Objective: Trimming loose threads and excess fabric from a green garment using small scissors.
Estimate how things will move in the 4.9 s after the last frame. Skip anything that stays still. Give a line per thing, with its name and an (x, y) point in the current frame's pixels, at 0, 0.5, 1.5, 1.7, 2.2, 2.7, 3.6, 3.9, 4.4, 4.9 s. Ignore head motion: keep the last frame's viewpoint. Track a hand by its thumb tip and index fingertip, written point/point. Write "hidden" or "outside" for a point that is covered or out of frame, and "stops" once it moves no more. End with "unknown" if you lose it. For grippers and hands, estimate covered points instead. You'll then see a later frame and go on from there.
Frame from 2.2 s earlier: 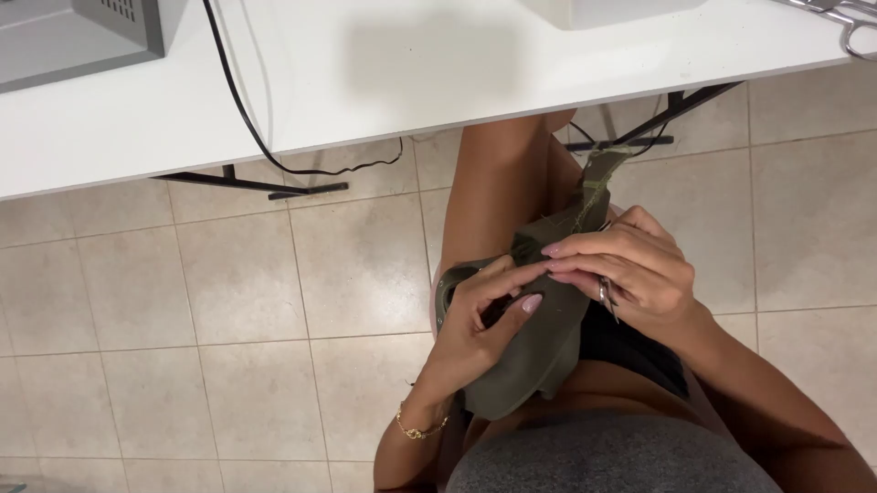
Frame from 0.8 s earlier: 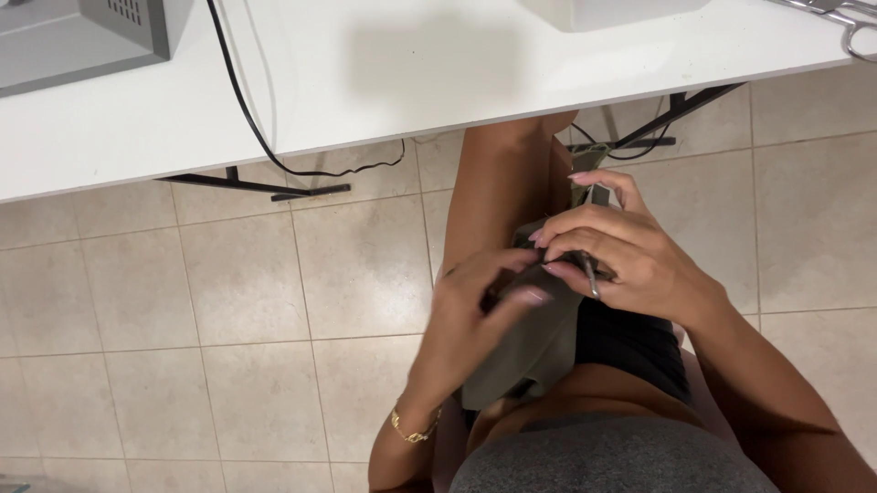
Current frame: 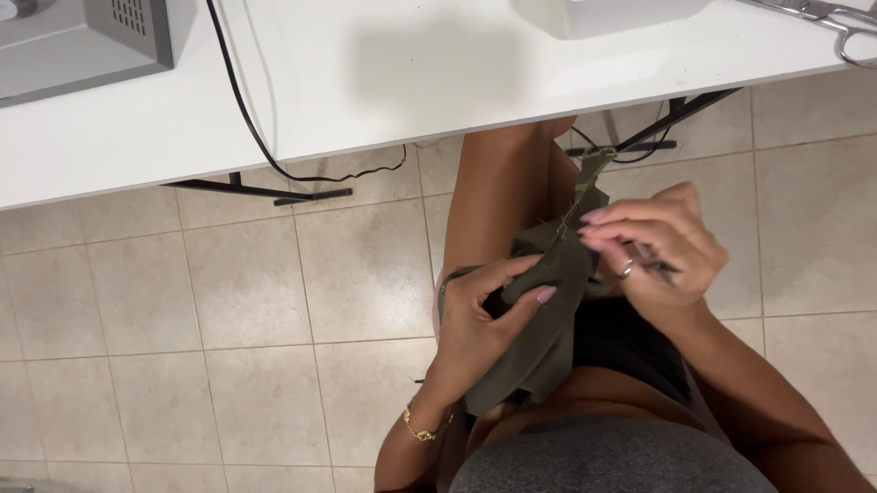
olive green garment: (544, 320) (545, 323) (539, 331) (541, 329) (538, 313) (541, 309) (534, 314) (547, 315) (564, 308) (539, 299)
small silver scissors: (639, 260) (613, 268) (594, 293) (598, 283) (642, 202) (636, 215) (577, 293) (566, 267) (685, 239) (571, 203)
left hand: (553, 288)/(549, 253) (549, 287)/(553, 242) (548, 293)/(547, 256) (547, 290)/(546, 253) (529, 301)/(548, 256) (542, 277)/(556, 257) (505, 297)/(509, 245) (469, 259)/(485, 244) (503, 250)/(533, 254) (440, 220)/(452, 211)
right hand: (585, 234)/(593, 233) (550, 247)/(558, 242) (539, 274)/(546, 271) (557, 261)/(559, 257) (599, 222)/(582, 180) (580, 232)/(592, 212) (542, 276)/(555, 263) (545, 250)/(524, 237) (613, 263)/(628, 239) (535, 208)/(547, 193)

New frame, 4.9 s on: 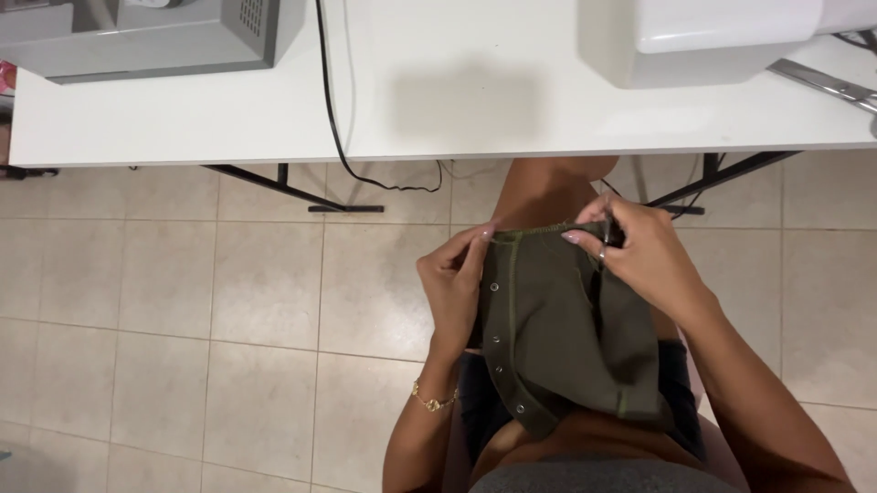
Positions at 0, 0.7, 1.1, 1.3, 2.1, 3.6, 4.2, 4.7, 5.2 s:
olive green garment: (565, 318) (576, 311) (578, 299) (577, 300) (577, 300) (663, 355) (613, 343) (595, 338) (596, 338)
small silver scissors: (606, 233) (527, 262) (528, 250) (528, 250) (522, 266) outside (841, 340) (650, 363) (645, 352)
left hand: (486, 227)/(498, 221) (475, 220)/(505, 223) (483, 225)/(496, 225) (481, 227)/(495, 226) (383, 225)/(378, 217) (658, 316)/(715, 309) (581, 317)/(600, 298) (600, 320)/(628, 303) (596, 318)/(622, 299)
right hand: (572, 233)/(584, 221) (505, 283)/(498, 287) (504, 262)/(501, 278) (506, 264)/(501, 274) (501, 296)/(500, 294) (786, 372)/(818, 266) (755, 402)/(748, 297) (642, 435)/(621, 381) (620, 405)/(616, 373)

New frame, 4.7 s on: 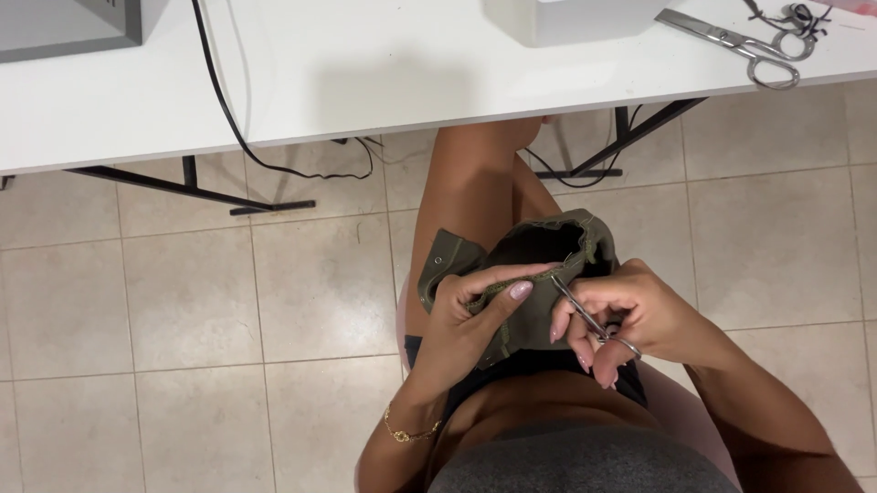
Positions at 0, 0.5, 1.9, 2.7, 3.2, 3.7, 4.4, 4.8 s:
small silver scissors: (585, 315) (580, 306) (575, 311) (567, 336) (562, 331) (562, 325) stops
left hand: (533, 279)/(558, 258) (529, 279)/(552, 256) (541, 297)/(553, 264) (505, 293)/(525, 282) (510, 299)/(527, 291) (511, 298)/(527, 293) (513, 299)/(527, 295) (507, 294)/(525, 285)
right hand: (585, 386)/(561, 338) (563, 360)/(556, 330) (574, 373)/(552, 342) (539, 392)/(539, 354) (537, 382)/(536, 353) (539, 377)/(545, 353) (546, 378)/(541, 354) (546, 375)/(545, 353)

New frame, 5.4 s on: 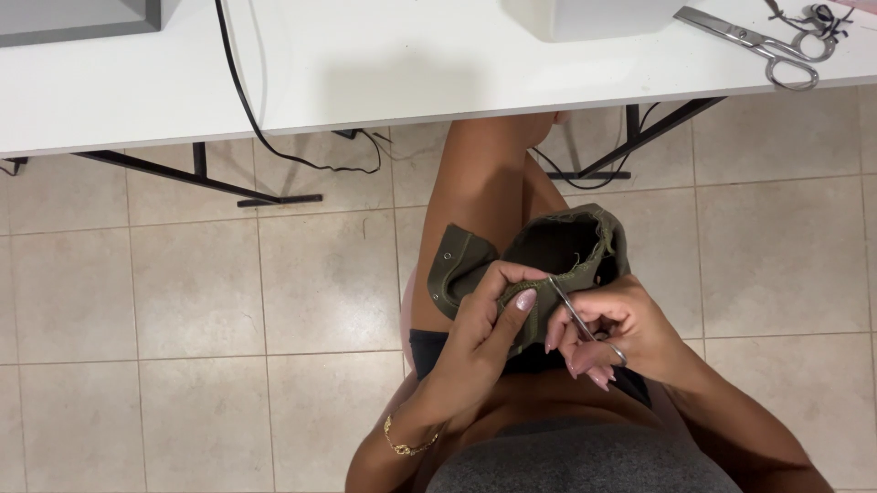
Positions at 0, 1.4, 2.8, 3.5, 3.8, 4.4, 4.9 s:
small silver scissors: (577, 318) (582, 318) (590, 316) (592, 313) (596, 308) (588, 316) (615, 298)
left hand: (528, 291)/(548, 285) (527, 291)/(557, 277) (524, 287)/(554, 271) (530, 294)/(561, 273) (534, 296)/(568, 277) (535, 298)/(566, 274) (530, 295)/(562, 269)
right hand: (560, 369)/(554, 348) (570, 371)/(560, 350) (571, 369)/(564, 348) (574, 356)/(566, 347) (569, 343)/(569, 342) (575, 359)/(564, 349) (590, 320)/(588, 330)

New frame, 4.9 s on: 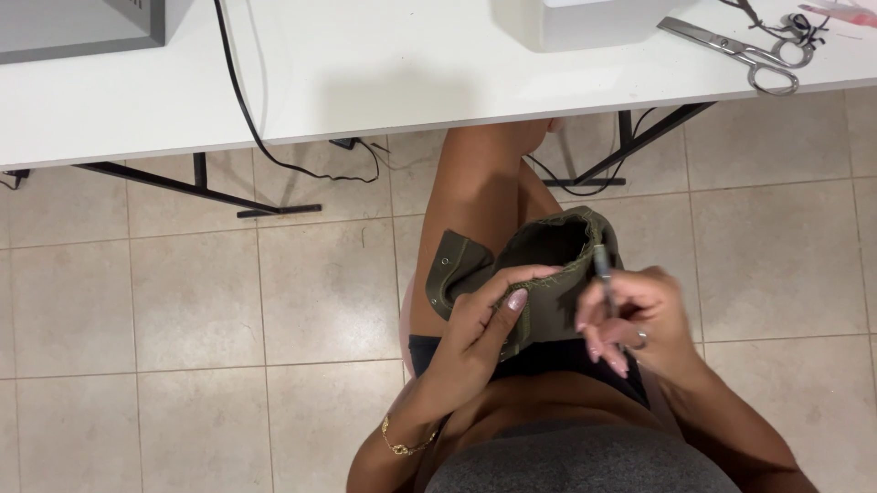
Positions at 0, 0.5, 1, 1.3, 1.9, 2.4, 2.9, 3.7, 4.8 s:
olive green garment: (543, 293) (541, 307) (539, 322) (537, 323) (530, 321) (526, 322) (513, 329) (515, 328) (523, 336)
small silver scissors: (608, 297) (608, 252) (606, 255) (607, 251) (597, 251) (561, 264) (557, 270) stops
left hand: (524, 295)/(555, 270) (495, 292)/(526, 276) (500, 271)/(501, 273) (428, 264)/(437, 279) (469, 306)/(482, 275) (472, 288)/(483, 277) (448, 270)/(458, 277) (455, 271)/(453, 273) (488, 285)/(481, 301)
right hand: (584, 319)/(583, 329) (555, 288)/(557, 237) (546, 288)/(552, 241) (546, 278)/(552, 243) (538, 266)/(552, 244) (508, 296)/(509, 245) (507, 305)/(508, 258) (503, 306)/(509, 262) (501, 312)/(506, 269)

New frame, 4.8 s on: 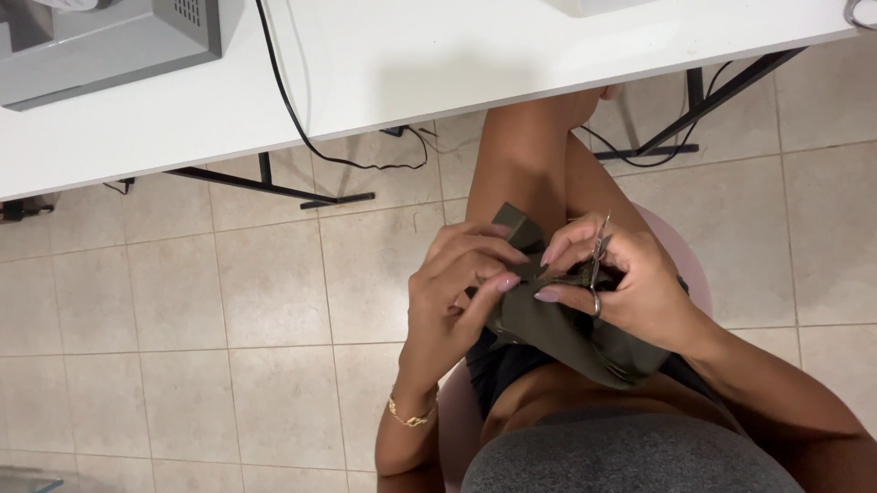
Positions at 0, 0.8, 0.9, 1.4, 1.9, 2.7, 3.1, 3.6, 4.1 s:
olive green garment: (559, 322) (560, 316) (564, 316) (561, 318) (566, 316) (560, 314) (570, 317) (572, 290) (568, 290)
small silver scissors: (598, 257) (604, 251) (609, 249) (614, 250) (620, 247) (623, 246) (627, 244) (584, 343) (586, 345)
left hand: (519, 271)/(514, 286) (471, 286)/(474, 313) (434, 281)/(448, 307) (498, 305)/(513, 274) (550, 300)/(537, 263) (511, 274)/(493, 256) (539, 294)/(541, 286) (531, 302)/(540, 293) (533, 305)/(542, 293)
right hand: (538, 297)/(543, 253) (543, 290)/(547, 256) (548, 290)/(554, 257) (554, 293)/(558, 252) (548, 283)/(558, 241) (553, 284)/(563, 238) (557, 268)/(572, 217) (547, 392)/(568, 395) (560, 396)/(577, 400)

